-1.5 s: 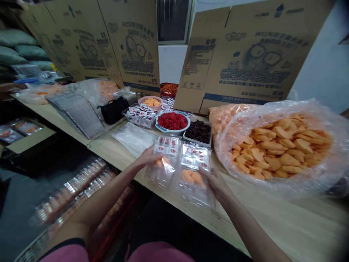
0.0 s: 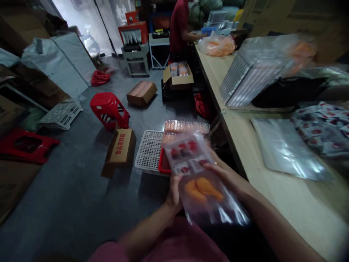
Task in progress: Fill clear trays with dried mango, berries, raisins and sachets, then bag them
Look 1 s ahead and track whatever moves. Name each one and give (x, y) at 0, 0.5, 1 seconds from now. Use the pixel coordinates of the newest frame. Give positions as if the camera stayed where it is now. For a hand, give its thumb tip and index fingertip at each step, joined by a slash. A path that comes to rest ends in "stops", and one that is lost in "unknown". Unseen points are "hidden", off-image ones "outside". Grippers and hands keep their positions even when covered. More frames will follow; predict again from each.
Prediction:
bagged tray of dried fruit: (199, 182) (181, 169) (171, 157)
left hand: (183, 171)/(191, 165) (170, 166)/(176, 163) (162, 162)/(171, 164)

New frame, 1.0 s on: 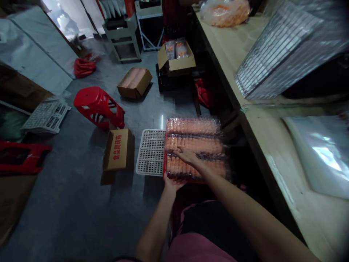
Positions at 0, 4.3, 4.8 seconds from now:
small stack of clear trays: hidden (301, 33) outside

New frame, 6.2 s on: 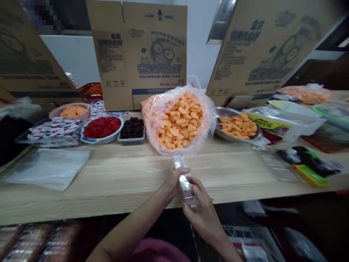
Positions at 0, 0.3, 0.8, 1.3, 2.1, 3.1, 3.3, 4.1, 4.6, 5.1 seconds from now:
small stack of clear trays: (185, 183) (202, 190) (213, 189) (222, 177) (223, 181) (209, 186) (204, 186) (175, 186) (167, 185) (149, 186)
clear plastic tray: hidden hidden hidden (247, 184) (253, 173) (253, 173) (253, 173) (253, 173) (253, 173) hidden
right hand: (187, 201)/(185, 191) (209, 175)/(206, 178) (223, 171)/(219, 176) (257, 162)/(254, 166) (237, 163)/(233, 167) (231, 169)/(229, 173) (214, 170)/(210, 173) (207, 170)/(210, 174) (168, 168)/(166, 170) (143, 168)/(143, 170)

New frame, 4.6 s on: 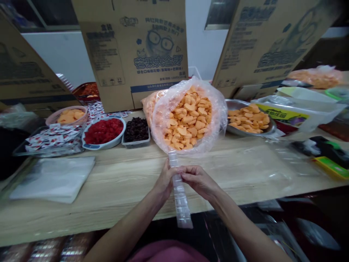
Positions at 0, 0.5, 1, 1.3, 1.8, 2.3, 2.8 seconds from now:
small stack of clear trays: (179, 190) (155, 193) (150, 197) (149, 197) (144, 204) (119, 206) (116, 206)
left hand: (182, 169)/(179, 161) (158, 170)/(155, 161) (153, 175)/(151, 164) (150, 176)/(151, 166) (149, 180)/(148, 168) (122, 183)/(124, 173) (120, 182)/(123, 173)
right hand: (181, 175)/(179, 177) (154, 177)/(154, 178) (148, 180)/(150, 184) (178, 176)/(182, 180) (142, 189)/(142, 190) (123, 189)/(125, 192) (136, 185)/(140, 188)

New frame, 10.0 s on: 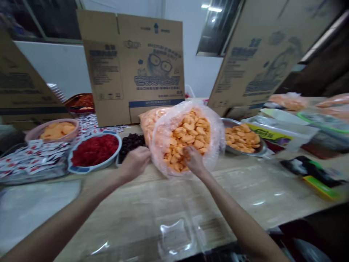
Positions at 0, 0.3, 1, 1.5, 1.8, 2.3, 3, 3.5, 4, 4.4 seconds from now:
dried mango piece: hidden hidden hidden (175, 151) (219, 199) (239, 218) (231, 223) stops
dried mango piece: hidden hidden hidden (253, 148) (259, 194) (245, 219) (241, 221) stops
dried mango piece: hidden hidden hidden hidden hidden hidden hidden hidden (215, 156) (248, 187)
left hand: (145, 156)/(149, 157) (171, 159)/(176, 159) unknown
right hand: (186, 158)/(181, 151) (233, 147)/(228, 144) (225, 143)/(224, 143) (247, 148)/(248, 143) (261, 198)/(254, 189) (250, 221)/(250, 221) (254, 184)/(251, 186) (225, 139)/(227, 140) (250, 141)/(253, 138) (257, 135)/(256, 135)

